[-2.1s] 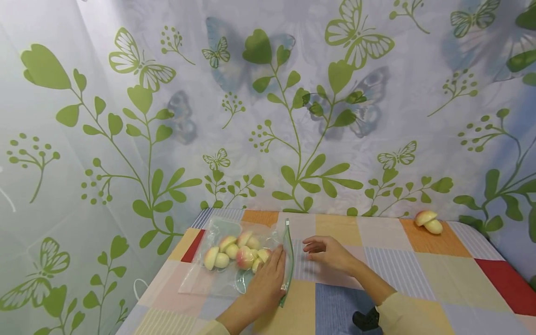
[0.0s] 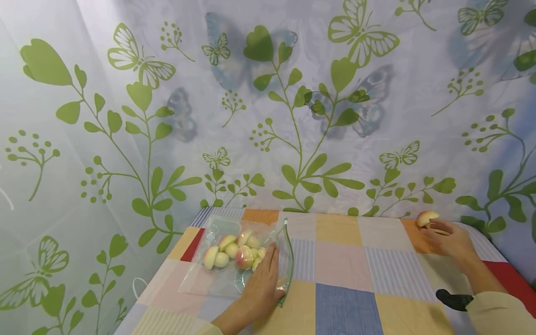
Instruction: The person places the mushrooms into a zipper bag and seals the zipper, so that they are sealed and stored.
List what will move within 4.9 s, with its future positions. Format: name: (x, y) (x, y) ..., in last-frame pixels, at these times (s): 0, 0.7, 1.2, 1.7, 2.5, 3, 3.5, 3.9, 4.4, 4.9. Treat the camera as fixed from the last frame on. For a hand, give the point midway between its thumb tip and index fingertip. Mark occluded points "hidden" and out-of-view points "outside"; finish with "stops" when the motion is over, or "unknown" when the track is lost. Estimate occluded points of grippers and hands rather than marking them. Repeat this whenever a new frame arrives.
toy mushroom with pink-tinged cap: (429, 220) (429, 220) (431, 223) (429, 223) (421, 228) (412, 231) (399, 231) (385, 235) (369, 238) (359, 245)
right hand: (432, 227) (445, 227) (442, 228) (442, 228) (430, 232) (423, 235) (411, 236) (398, 240) (381, 241) (370, 248)

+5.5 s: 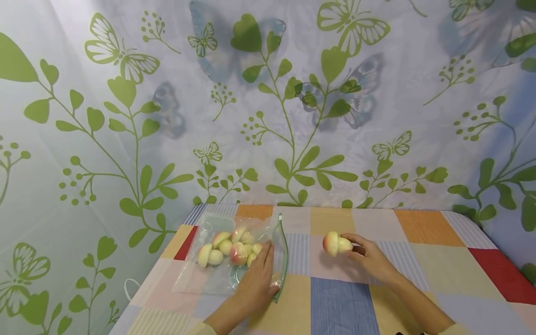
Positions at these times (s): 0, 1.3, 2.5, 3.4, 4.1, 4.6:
toy mushroom with pink-tinged cap: (336, 244) (291, 249) (280, 258) (267, 252) (257, 252) (260, 257)
right hand: (347, 245) (300, 250) (285, 257) (280, 254) (276, 250) (292, 244)

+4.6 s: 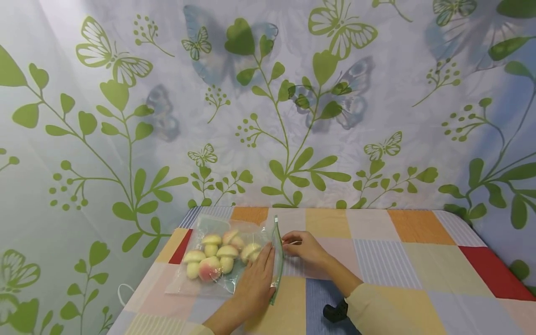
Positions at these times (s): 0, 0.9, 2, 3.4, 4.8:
left hand: (279, 270) (284, 274) (273, 230) (277, 222) (277, 220)
right hand: (286, 244) (282, 232) (283, 233) (284, 237) (282, 223)

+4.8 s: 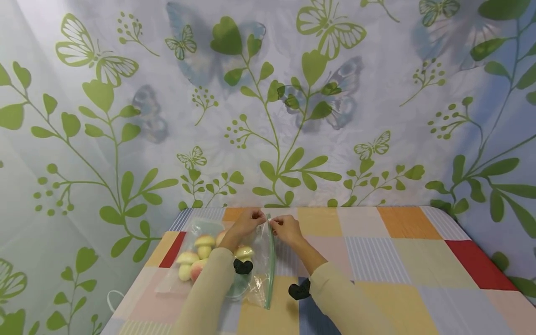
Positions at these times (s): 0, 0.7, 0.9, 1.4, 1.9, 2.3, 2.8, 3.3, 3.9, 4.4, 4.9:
right hand: (273, 224) (275, 231) (275, 232) (275, 236) (276, 239) (275, 241) (276, 245) (276, 248) (277, 252) (276, 254) (276, 257)

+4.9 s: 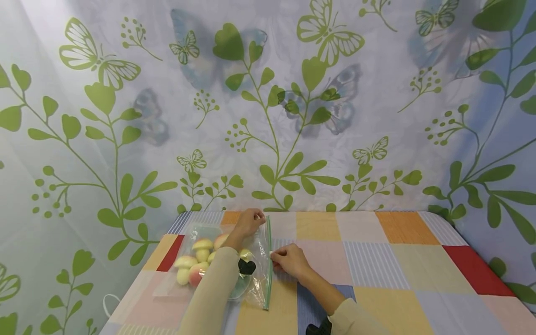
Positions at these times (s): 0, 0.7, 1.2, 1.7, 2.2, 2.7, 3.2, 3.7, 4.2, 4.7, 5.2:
right hand: (274, 259) (274, 264) (274, 266) (274, 269) (274, 272) (274, 274) (273, 278) (273, 282) (274, 287) (274, 289) (273, 295)

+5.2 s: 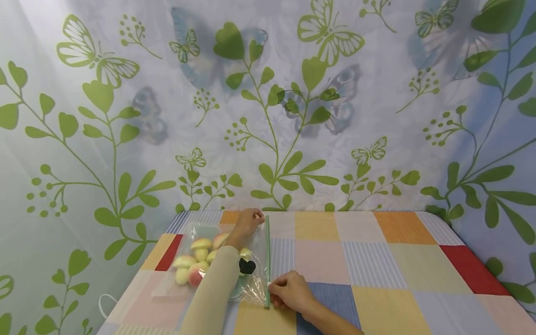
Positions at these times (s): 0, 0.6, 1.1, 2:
right hand: (271, 293) (272, 300) (271, 306) unknown

